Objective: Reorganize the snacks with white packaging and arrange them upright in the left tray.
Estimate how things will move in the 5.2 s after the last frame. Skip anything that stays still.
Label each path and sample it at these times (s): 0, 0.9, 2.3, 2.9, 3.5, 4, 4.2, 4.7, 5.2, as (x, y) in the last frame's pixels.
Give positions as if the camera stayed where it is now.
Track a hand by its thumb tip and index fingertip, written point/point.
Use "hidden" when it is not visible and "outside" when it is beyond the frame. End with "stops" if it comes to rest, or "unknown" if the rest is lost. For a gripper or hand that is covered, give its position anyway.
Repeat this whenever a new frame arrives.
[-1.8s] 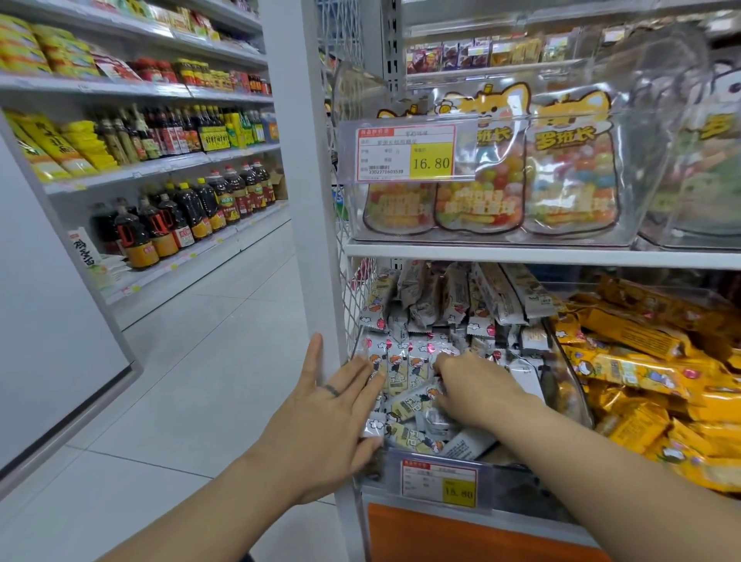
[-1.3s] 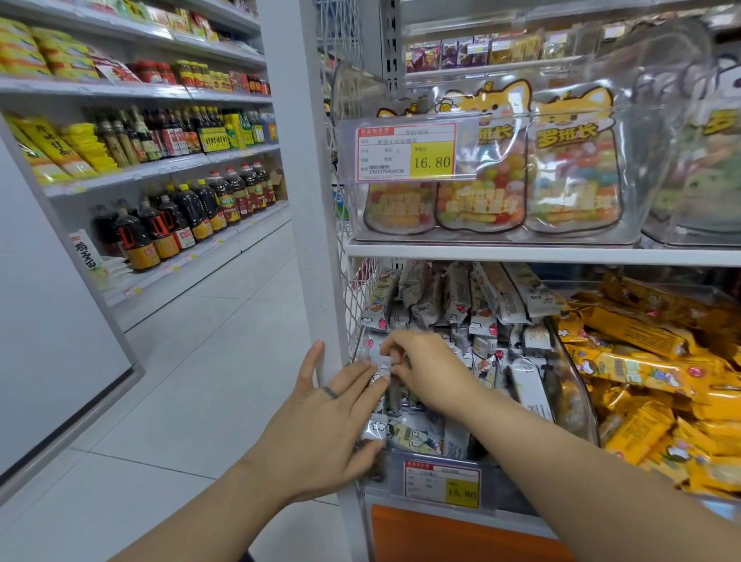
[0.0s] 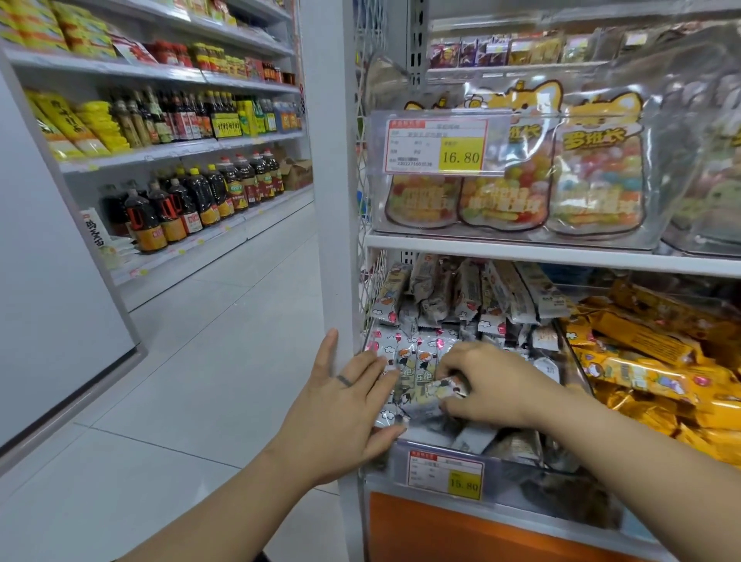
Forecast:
white cartoon snack packet: (433, 394) (381, 386) hidden hidden hidden hidden hidden hidden hidden
white cartoon snack packet: hidden hidden hidden (471, 393) (447, 364) (457, 388) (458, 373) (412, 403) hidden
left hand: (400, 421)/(384, 373) (358, 411)/(367, 398) (381, 365)/(394, 359) (398, 442)/(409, 421) (398, 425)/(404, 416) (398, 436)/(404, 422) (403, 408)/(410, 399) (385, 427)/(407, 385) (380, 453)/(411, 417)
right hand: (435, 399)/(433, 374) (381, 369)/(387, 361) (423, 414)/(401, 395) (467, 387)/(456, 380) (448, 369)/(442, 349) (460, 386)/(457, 382) (459, 394)/(461, 344) (408, 396)/(393, 389) (480, 427)/(463, 404)

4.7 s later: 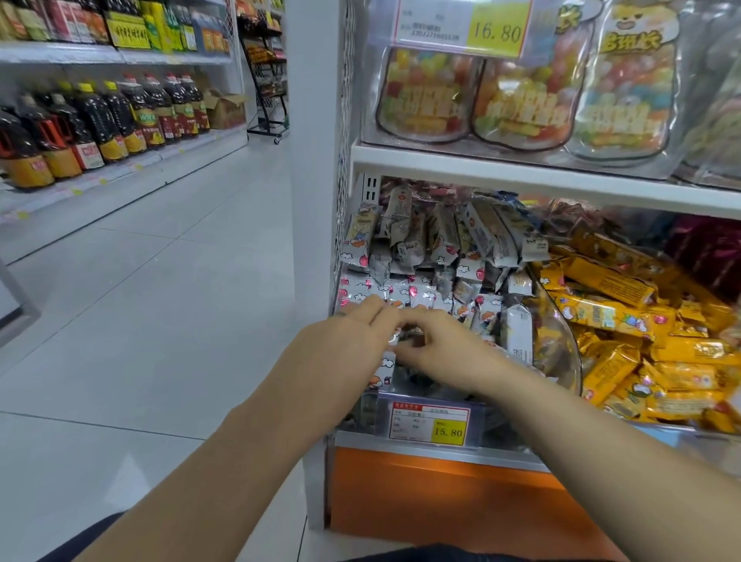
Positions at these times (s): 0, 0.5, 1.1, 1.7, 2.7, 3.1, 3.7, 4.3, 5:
white cartoon snack packet: hidden (456, 381) (468, 346) (457, 279) (394, 348) hidden hidden hidden hidden
white cartoon snack packet: hidden hidden hidden (490, 356) (486, 355) (485, 355) (439, 291) (392, 323) hidden
white cartoon snack packet: hidden hidden hidden hidden hidden hidden (465, 349) (452, 349) (442, 348)
left hand: (359, 381)/(386, 334) (354, 408)/(389, 368) (353, 404)/(390, 365) (355, 401)/(390, 366) (365, 365)/(388, 337) (337, 399)/(374, 344) (342, 403)/(376, 348) (361, 377)/(385, 338) (385, 365)/(382, 352)
right hand: (386, 346)/(369, 339) (462, 374)/(441, 352) (496, 352)/(476, 328) (469, 292)/(472, 256) (394, 349)/(394, 349) (488, 327)/(482, 327) (428, 284)/(428, 246) (388, 305)/(384, 305) (449, 349)/(435, 340)

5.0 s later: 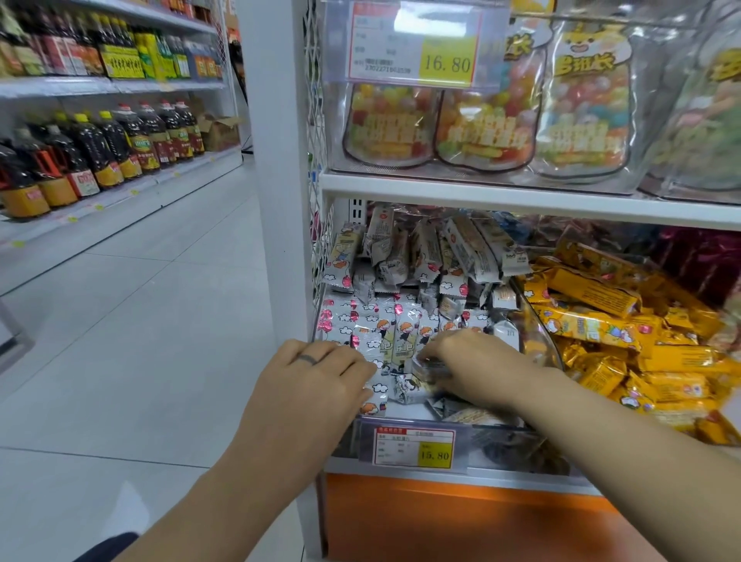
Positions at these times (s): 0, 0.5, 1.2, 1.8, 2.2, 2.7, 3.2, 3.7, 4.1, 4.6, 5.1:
white cartoon snack packet: (431, 366) (431, 329) (449, 340) (462, 362) (414, 359) (399, 395) hidden hidden hidden hidden hidden
white cartoon snack packet: (477, 415) (477, 415) (477, 415) hidden hidden hidden (471, 412) (460, 408) (459, 400) (466, 359) (401, 365)
left hand: (369, 388)/(365, 375) (327, 415)/(359, 389) (321, 417)/(363, 380) (325, 418)/(363, 381) (328, 416)/(361, 381) (394, 399)/(400, 387) (388, 400)/(392, 396) (388, 399)/(390, 396) (390, 399)/(391, 395) (390, 402)/(388, 399) (386, 396)/(404, 360)
right hand: (436, 367)/(423, 357) (416, 324)/(412, 290) (454, 359)/(435, 325) (461, 374)/(444, 317) (406, 367)/(422, 335) (394, 393)/(398, 400) (469, 412)/(463, 395) (485, 405)/(461, 383) (458, 436)/(473, 420) (479, 374)/(472, 341) (408, 382)/(391, 342)

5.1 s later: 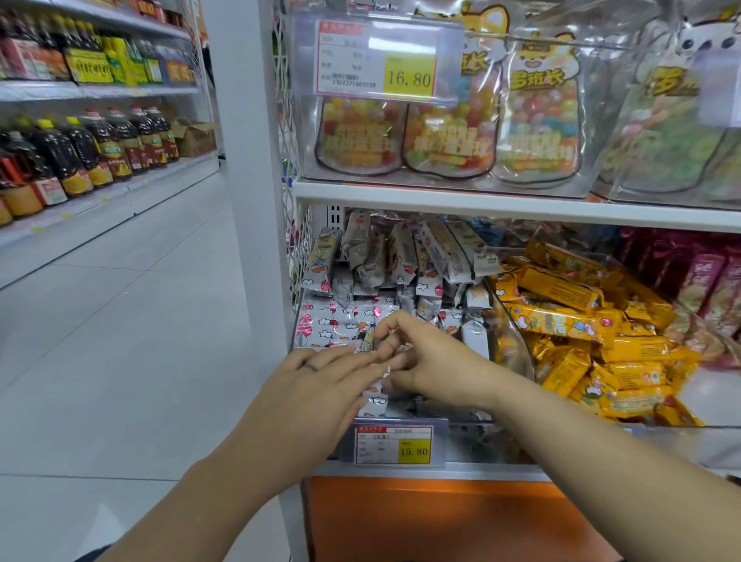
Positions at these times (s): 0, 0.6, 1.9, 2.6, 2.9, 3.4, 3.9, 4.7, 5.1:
white cartoon snack packet: hidden (402, 383) (379, 366) hidden hidden hidden hidden hidden hidden
white cartoon snack packet: hidden hidden (439, 410) (428, 356) (420, 321) (383, 317) (373, 342) (374, 367) (374, 367)
left hand: (366, 396)/(382, 361) (359, 394)/(369, 379) (360, 389)/(366, 377) (357, 391)/(367, 375) (358, 391)/(368, 376) (357, 390)/(369, 376) (356, 396)/(376, 383) (353, 391)/(351, 359) (354, 399)/(360, 370)
right hand: (387, 381)/(369, 343) (418, 379)/(411, 376) (396, 348)/(380, 330) (431, 366)/(425, 337) (425, 319)/(414, 299) (380, 326)/(362, 305) (372, 326)/(366, 300) (372, 376)/(370, 322) (382, 367)/(379, 312)

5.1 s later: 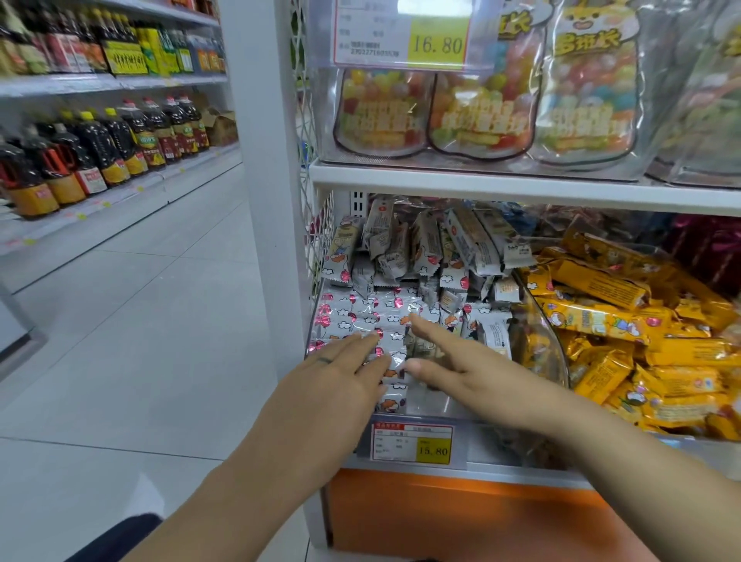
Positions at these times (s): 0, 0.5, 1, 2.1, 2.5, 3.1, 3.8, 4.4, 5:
white cartoon snack packet: hidden (539, 363) (549, 357) (652, 322) (649, 324) (601, 368) (538, 332) (455, 346) hidden
white cartoon snack packet: (494, 344) (494, 344) (499, 358) (491, 392) (497, 390) (496, 360) (475, 326) (427, 372) hidden
left hand: (372, 393)/(379, 364) (505, 365)/(495, 343) (523, 357)/(513, 343) (504, 385)/(484, 396) (506, 391)/(492, 372) (519, 360)/(489, 302) (486, 291)/(474, 240) (446, 411)/(440, 378) (433, 401)/(443, 357)
right hand: (401, 363)/(400, 304) (545, 356)/(534, 344) (556, 358)/(540, 340) (663, 312)/(677, 288) (663, 314)/(677, 289) (593, 386)/(595, 333) (512, 330)/(523, 292) (443, 353)/(444, 312) (484, 296)/(474, 273)

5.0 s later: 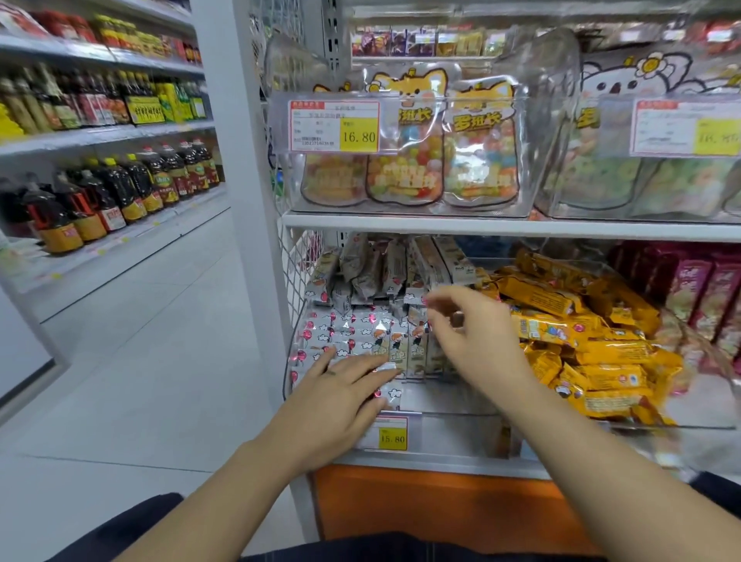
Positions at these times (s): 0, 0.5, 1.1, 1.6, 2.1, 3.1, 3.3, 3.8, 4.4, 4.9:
white cartoon snack packet: (456, 261) (458, 262) (392, 358) (403, 360) (393, 374) hidden hidden hidden hidden hidden
white cartoon snack packet: (431, 264) (431, 264) (431, 264) (431, 264) (431, 264) (439, 272) (446, 312) (443, 319) (422, 319) (397, 368)
left hand: (386, 394)/(402, 361) (383, 394)/(401, 359) (386, 395)/(399, 367) (384, 398)/(396, 375) (379, 394)/(390, 371) (380, 390)/(396, 344) (380, 390)/(396, 345) (380, 391)/(396, 345) (381, 392)/(395, 347) (380, 395)/(385, 361)
right hand: (428, 309)/(421, 290) (462, 269)/(459, 246) (406, 370)/(392, 338) (409, 371)/(400, 321) (402, 374)/(389, 372) (440, 292)/(437, 268) (459, 306)/(454, 299) (453, 337)/(467, 329) (410, 334)/(422, 317) (393, 354)/(383, 364)

